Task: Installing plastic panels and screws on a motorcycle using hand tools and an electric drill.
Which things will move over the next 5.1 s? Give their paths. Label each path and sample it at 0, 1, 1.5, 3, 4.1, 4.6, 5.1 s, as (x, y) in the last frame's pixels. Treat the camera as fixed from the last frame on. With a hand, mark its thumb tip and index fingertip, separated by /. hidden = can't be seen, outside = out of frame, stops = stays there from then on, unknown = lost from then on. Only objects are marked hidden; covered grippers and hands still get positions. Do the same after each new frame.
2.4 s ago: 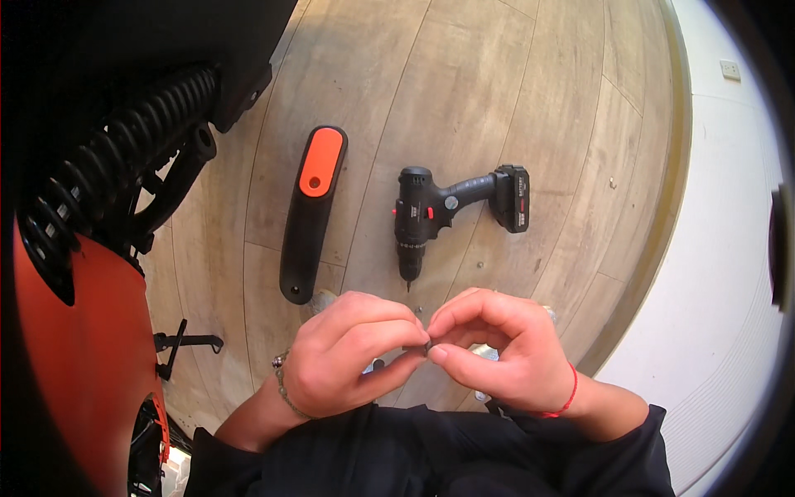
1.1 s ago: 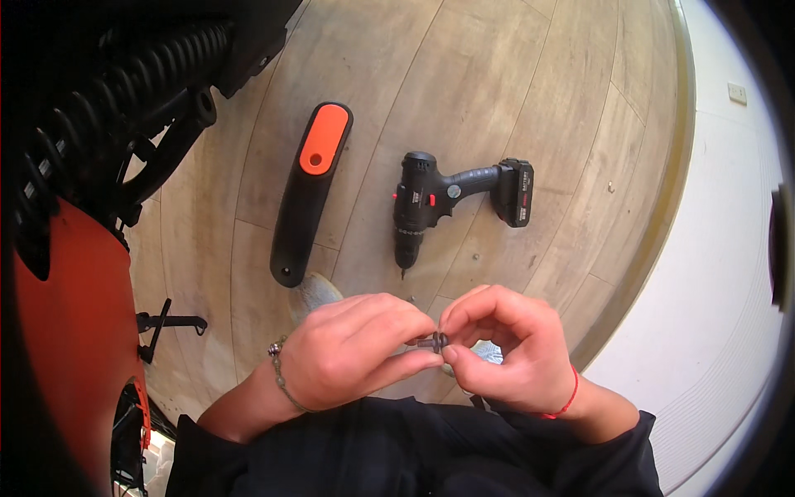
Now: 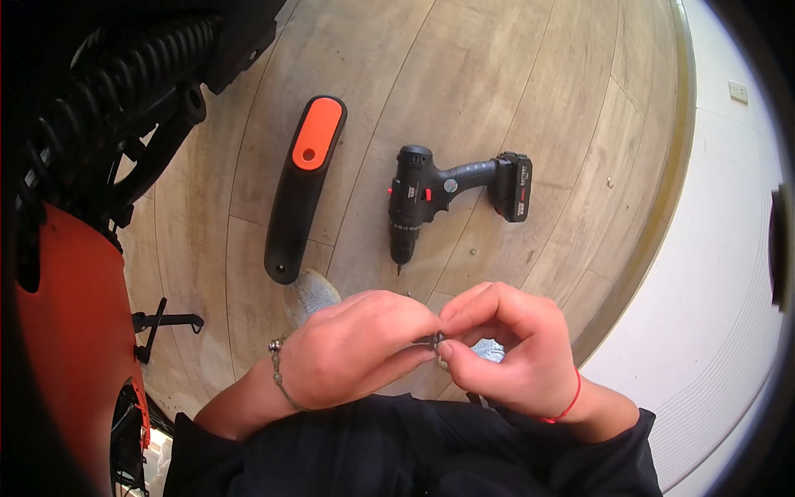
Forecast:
right hand: (445, 351)/(455, 330) (449, 341)/(450, 325) (454, 341)/(454, 319) (452, 344)/(458, 317) (455, 338)/(451, 318) (453, 340)/(453, 320) (451, 348)/(453, 323)

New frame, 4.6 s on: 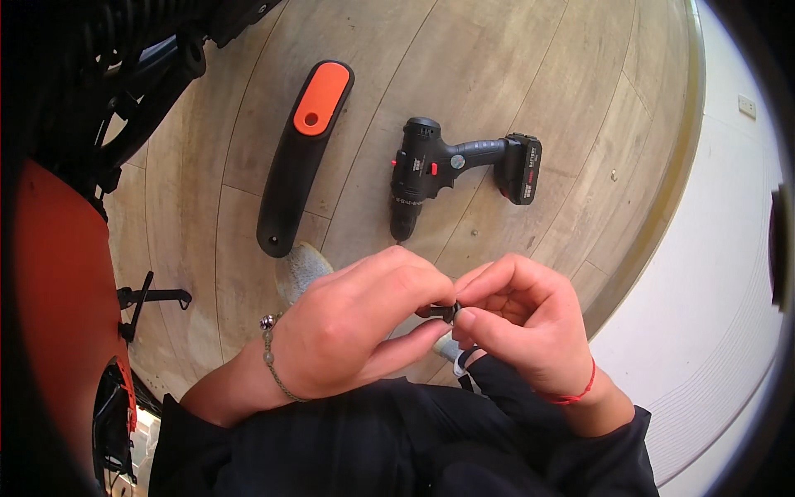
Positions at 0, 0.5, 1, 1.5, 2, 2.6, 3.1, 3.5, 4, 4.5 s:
small black bolt with washer: (447, 312) (444, 316) (445, 308) (441, 302) (445, 293) (433, 256) (416, 281) (411, 280) (407, 286) (406, 290)
left hand: (432, 326)/(448, 298) (430, 334)/(437, 300) (426, 327)/(437, 292) (426, 324)/(433, 287) (413, 305)/(425, 299) (407, 296)/(418, 281) (388, 291)/(390, 241) (389, 298)/(390, 253) (392, 306)/(390, 264) (384, 309)/(383, 268)
right hand: (464, 320)/(463, 299) (462, 330)/(464, 303) (461, 330)/(466, 296) (456, 320)/(467, 296) (468, 303)/(473, 279) (438, 279)/(435, 231) (426, 306)/(413, 268) (425, 299)/(421, 260) (413, 311)/(418, 268) (409, 310)/(419, 271)

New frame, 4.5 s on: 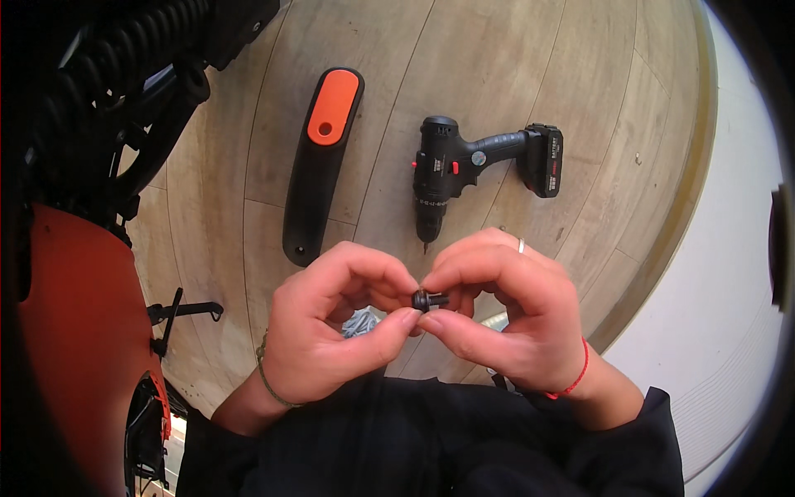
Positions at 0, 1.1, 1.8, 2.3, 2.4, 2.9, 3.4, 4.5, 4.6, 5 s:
left hand: (407, 320)/(404, 280) (407, 324)/(405, 292) (402, 317)/(399, 290) (401, 321)/(399, 293) (402, 322)/(400, 295) (402, 320)/(404, 293) (408, 310)/(412, 287) (393, 311)/(388, 281) (392, 309)/(390, 278) (401, 307)/(401, 280)
right hand: (431, 321)/(439, 282) (434, 324)/(433, 288) (427, 318)/(429, 278) (424, 325)/(426, 289) (425, 324)/(427, 290) (427, 329)/(425, 291) (430, 319)/(433, 286) (422, 314)/(425, 278) stops

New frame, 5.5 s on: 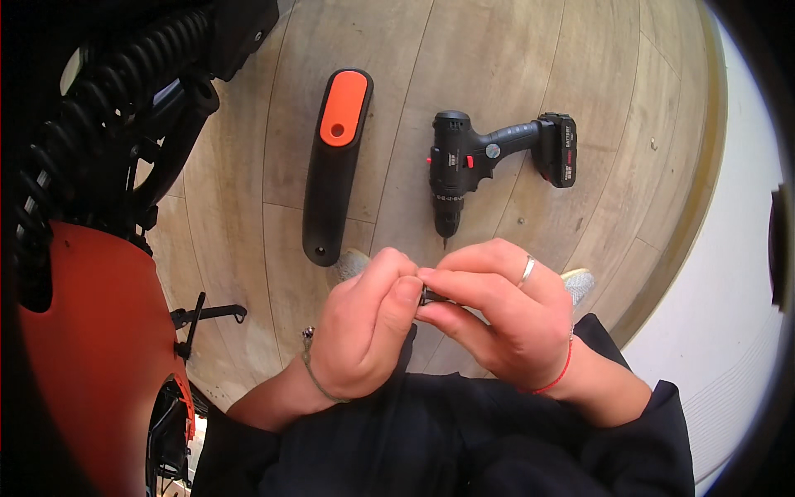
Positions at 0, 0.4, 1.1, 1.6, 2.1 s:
small black bolt with washer: (430, 296) (423, 276) (418, 278) (416, 274) (410, 274)
left hand: (414, 284)/(420, 287) (399, 252)/(415, 286) (394, 259)/(400, 284) (396, 256)/(403, 286) (389, 261)/(410, 279)
right hand: (428, 311)/(438, 277) (424, 295)/(435, 261) (420, 300)/(425, 266) (419, 299)/(427, 268) (420, 294)/(425, 261)

